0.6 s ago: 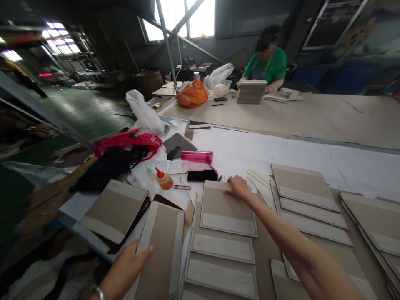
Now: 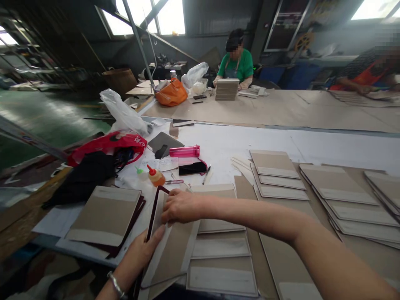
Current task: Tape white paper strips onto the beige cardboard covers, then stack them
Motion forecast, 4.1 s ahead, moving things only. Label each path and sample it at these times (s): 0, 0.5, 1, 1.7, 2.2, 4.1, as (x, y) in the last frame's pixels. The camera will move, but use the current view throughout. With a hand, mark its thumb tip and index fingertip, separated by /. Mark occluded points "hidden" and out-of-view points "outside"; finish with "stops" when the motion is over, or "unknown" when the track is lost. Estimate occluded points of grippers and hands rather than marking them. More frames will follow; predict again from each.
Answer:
stack of beige and maroon covers: (152, 242) (178, 239) (145, 250) (150, 241) (164, 237) (173, 257)
beige cover with white strips: (219, 208) (222, 209) (217, 213) (165, 254) hidden hidden
beige cover with white strips: (220, 246) (220, 246) (220, 246) (220, 246) (219, 230) (180, 248)
left hand: (165, 226)/(167, 227) (165, 232)/(170, 228) (144, 235)/(146, 235) (162, 233)/(160, 237) (162, 233)/(159, 234) (178, 260)/(173, 245)
right hand: (170, 224)/(167, 222) (218, 191)/(220, 183) (220, 190)/(219, 185) (166, 219)/(165, 211) (218, 213)/(218, 199) (182, 249)/(183, 239)

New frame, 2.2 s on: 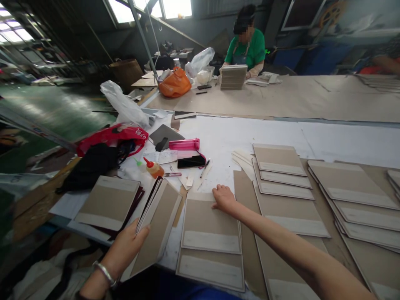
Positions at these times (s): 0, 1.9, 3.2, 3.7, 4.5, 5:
stack of beige and maroon covers: (153, 227) (160, 247) (200, 212) (212, 194) (227, 171) (231, 172)
beige cover with white strips: (211, 223) (168, 239) hidden hidden hidden hidden
beige cover with white strips: (211, 269) (211, 269) (210, 237) hidden hidden hidden
left hand: (150, 224)/(150, 225) (161, 251)/(162, 236) (200, 235)/(196, 227) unknown
right hand: (212, 207)/(214, 193) (171, 240)/(174, 231) (203, 219)/(201, 211) (264, 164)/(269, 156) (263, 158)/(267, 145) (282, 138)/(276, 138)

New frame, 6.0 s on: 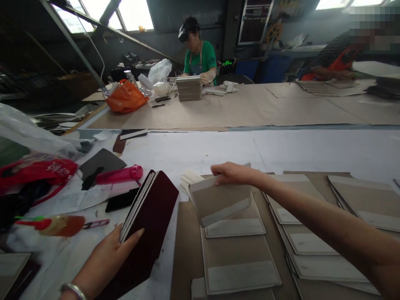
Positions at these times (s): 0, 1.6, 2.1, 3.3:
stack of beige and maroon covers: (144, 233) (148, 232) (155, 246) hidden
beige cover with white strips: (236, 225) (157, 253) hidden hidden
left hand: (142, 228)/(138, 226) (151, 234)/(148, 227) (155, 239)/(147, 230) unknown
right hand: (216, 184)/(216, 179) (154, 224)/(163, 235) (237, 232)/(233, 217) outside/(228, 268)

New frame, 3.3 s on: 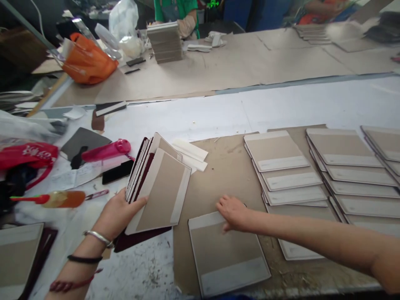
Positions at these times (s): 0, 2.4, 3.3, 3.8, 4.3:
stack of beige and maroon covers: hidden hidden (209, 194) (208, 201) (209, 207)
beige cover with white strips: (275, 151) (278, 154) (278, 155) (242, 205) (224, 224)
right hand: (222, 230)/(217, 208) (268, 147)/(268, 135) (270, 150)/(265, 135) (255, 178)/(260, 179) (229, 185)/(221, 171)

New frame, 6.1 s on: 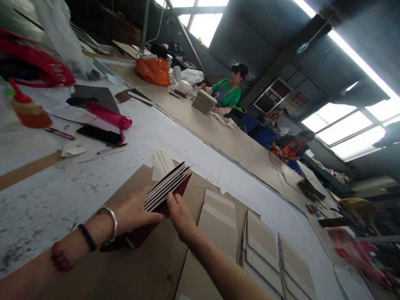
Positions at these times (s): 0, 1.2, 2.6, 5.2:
stack of beige and maroon covers: (159, 198) (161, 201) (167, 221) (171, 232)
beige cover with white strips: hidden (219, 232) (183, 223) hidden
beige cover with white strips: hidden hidden (209, 299) (185, 240)
left hand: (161, 211)/(156, 195) (158, 223)/(159, 198) (171, 233)/(167, 197) unknown
right hand: (170, 193)/(168, 204) (162, 213)/(166, 214) (175, 216)/(168, 224) (191, 222)/(185, 234)

